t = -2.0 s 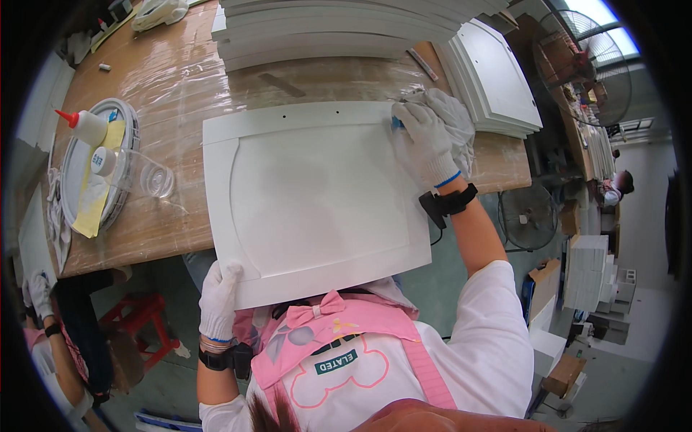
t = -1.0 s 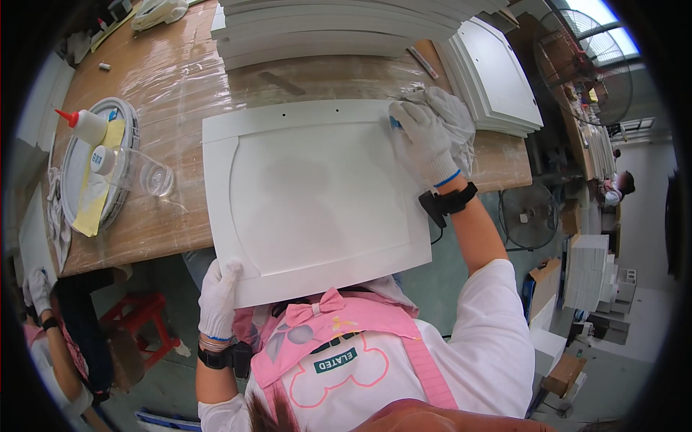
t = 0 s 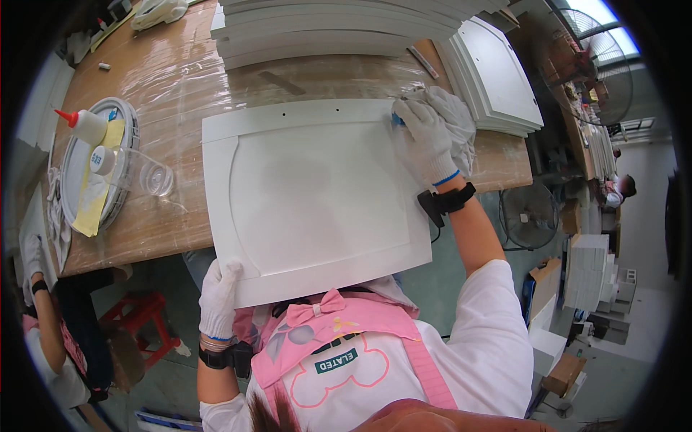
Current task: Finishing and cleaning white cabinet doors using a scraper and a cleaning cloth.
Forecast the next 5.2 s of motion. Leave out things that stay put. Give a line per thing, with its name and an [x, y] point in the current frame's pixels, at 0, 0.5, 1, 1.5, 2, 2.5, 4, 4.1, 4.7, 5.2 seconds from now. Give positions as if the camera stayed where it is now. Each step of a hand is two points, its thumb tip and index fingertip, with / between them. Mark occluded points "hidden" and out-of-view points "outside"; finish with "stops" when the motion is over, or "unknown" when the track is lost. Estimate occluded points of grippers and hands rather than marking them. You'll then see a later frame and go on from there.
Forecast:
white cabinet door: [316, 194] [316, 195] [318, 194] [312, 180] [312, 180] [318, 175] [320, 176] [319, 175] [316, 180] [318, 182]
small blue filler applicator: [398, 120] [398, 119] [434, 114] [292, 209] [129, 222] [108, 188] [105, 152] [106, 147] [108, 142] hidden
left hand: [233, 261]/[239, 256] [232, 262]/[237, 255] [234, 258]/[239, 255] [247, 258]/[219, 226] [147, 221]/[121, 216] [121, 186]/[101, 190] [114, 156]/[100, 163] [116, 148]/[101, 156] [93, 175]/[87, 174] [208, 252]/[197, 223]
right hand: [403, 123]/[398, 105] [403, 125]/[397, 106] [438, 118]/[436, 102] [309, 189]/[277, 220] [311, 222]/[298, 239] [409, 201]/[389, 210] [431, 188]/[416, 191] [431, 188]/[416, 190] [429, 190]/[414, 193] [455, 188]/[444, 186]

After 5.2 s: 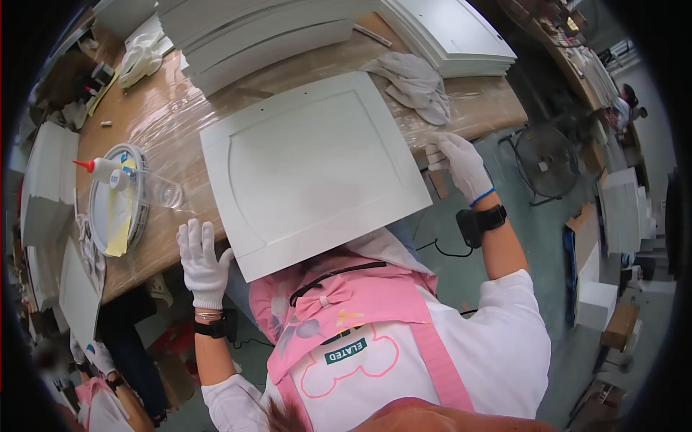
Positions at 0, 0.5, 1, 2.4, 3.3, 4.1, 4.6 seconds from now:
white cabinet door: [308, 167] [319, 166] [271, 44] [315, 163] [307, 169] [313, 174] [294, 175]
white cleaning cloth: [415, 84] [415, 84] [415, 84] [414, 93] [394, 104] [419, 90] [419, 90]
metal scraper blade: [256, 92] [256, 92] [256, 92] [256, 92] [256, 92] [256, 92] [271, 138]
left hand: [224, 250]/[207, 222] [223, 225]/[214, 201] [143, 97]/[154, 86] [243, 250]/[237, 239] [228, 249]/[259, 240] [252, 262]/[261, 250] [258, 264]/[269, 251]
right hand: [438, 139]/[429, 141] [444, 157]/[429, 164] [418, 75]/[402, 67] [424, 77]/[428, 65] [397, 93]/[386, 78] [319, 84]/[316, 74] [260, 94]/[266, 91]

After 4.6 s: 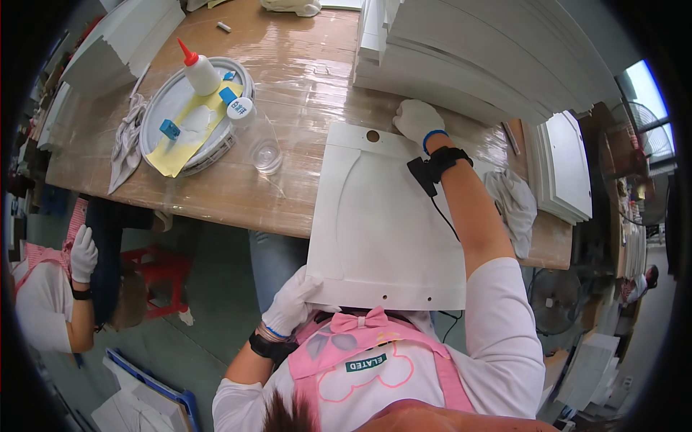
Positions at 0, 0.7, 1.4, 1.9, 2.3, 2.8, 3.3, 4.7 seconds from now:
white cabinet door: [391, 216] [407, 210] [400, 217] [400, 214] [397, 215] [398, 215] [398, 215] [395, 219]
metal scraper blade: [403, 176] [382, 264] [368, 266] [370, 263] [371, 265] [366, 264] [352, 263] [337, 259]
left hand: [316, 276]/[327, 266] [325, 261]/[339, 255] [327, 274]/[348, 279] [328, 272]/[348, 275] [328, 274]/[350, 279] stops
right hand: [398, 118]/[401, 117] [396, 271]/[390, 270] [382, 269]/[374, 257] [383, 266]/[373, 253] [386, 269]/[377, 258] [382, 268]/[372, 257] [370, 270]/[360, 255] [355, 262]/[345, 250]

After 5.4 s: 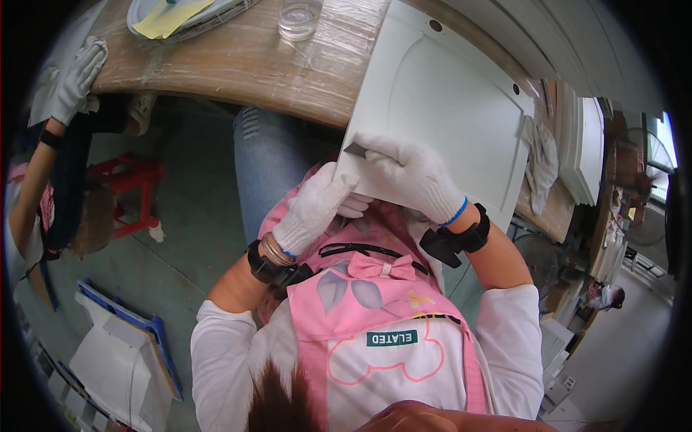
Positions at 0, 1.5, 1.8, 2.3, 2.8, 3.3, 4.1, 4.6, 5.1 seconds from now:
white cabinet door: [448, 123] [446, 120] [447, 120] [448, 121] [448, 126] [438, 131] [421, 128] [485, 109] [531, 98]
metal scraper blade: [357, 150] [376, 162] [376, 159] [372, 137] [468, 191] [516, 226] [504, 192] [487, 187] [490, 189]
left hand: [355, 175]/[366, 188] [331, 169]/[340, 178] [332, 170]/[340, 177] [331, 169]/[340, 176] [322, 167]/[340, 174] [332, 139]/[336, 138] [289, 154]/[306, 141] [356, 110]/[346, 57] [502, 36]/outside
right hand: [378, 158]/[363, 137] [391, 168]/[378, 156] [400, 160]/[385, 154] [394, 157]/[386, 141] [367, 197]/[358, 188] [509, 229]/[514, 221] [505, 206]/[506, 195] [487, 199]/[481, 194] [491, 210]/[495, 196]

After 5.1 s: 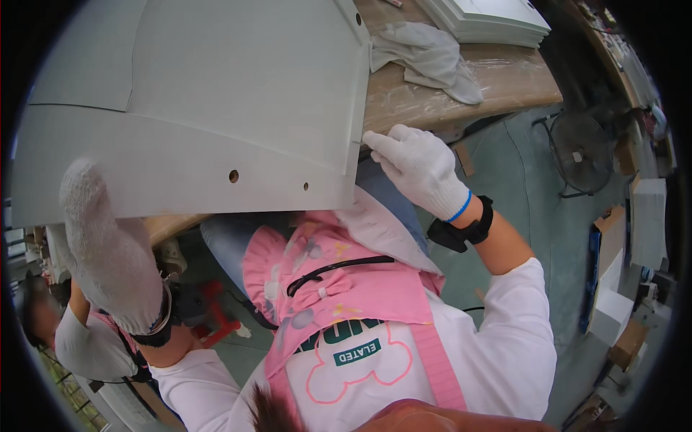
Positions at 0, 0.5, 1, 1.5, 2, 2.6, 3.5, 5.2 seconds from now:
white cabinet door: [243, 76] [246, 89] [246, 91] [244, 92] [245, 91] [244, 91] [240, 74] [191, 134]
metal scraper blade: [358, 143] [356, 145] [355, 145] [355, 151] [352, 169] [350, 172] [357, 168] [335, 112]
left hand: [114, 190]/[95, 177] [93, 217]/[64, 213] [84, 235]/[58, 237] [81, 236]/[58, 238] [90, 230]/[63, 234] [88, 228]/[62, 227] [108, 203]/[76, 202] [91, 316]/[72, 315]
right hand: [382, 156]/[372, 142] [388, 156]/[371, 143] [387, 155]/[369, 140] [386, 165]/[369, 150] [384, 185]/[368, 168] [382, 187]/[369, 172] [383, 180]/[370, 166] [365, 129]/[345, 110]

